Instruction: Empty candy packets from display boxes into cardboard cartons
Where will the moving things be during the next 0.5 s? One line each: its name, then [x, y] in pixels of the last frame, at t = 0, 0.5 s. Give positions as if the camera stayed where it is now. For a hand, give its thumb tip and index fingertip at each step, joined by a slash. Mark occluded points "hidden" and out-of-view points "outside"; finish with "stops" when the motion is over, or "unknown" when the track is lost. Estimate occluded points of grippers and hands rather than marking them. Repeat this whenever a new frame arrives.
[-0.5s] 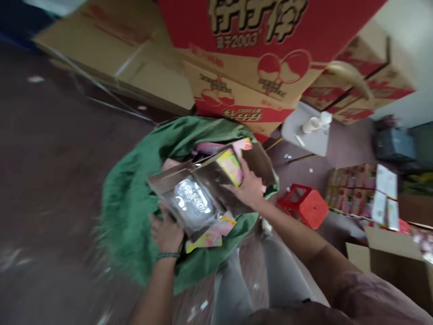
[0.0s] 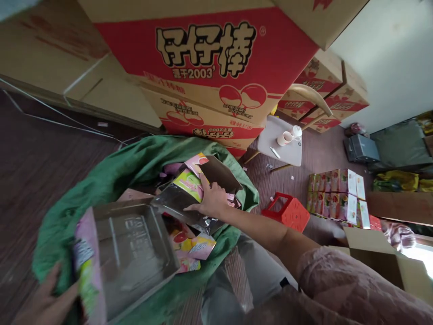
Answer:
pink and yellow display box with brown interior: [200, 188] [175, 182]
right hand: [180, 209]/[200, 176] [155, 222]/[156, 184]

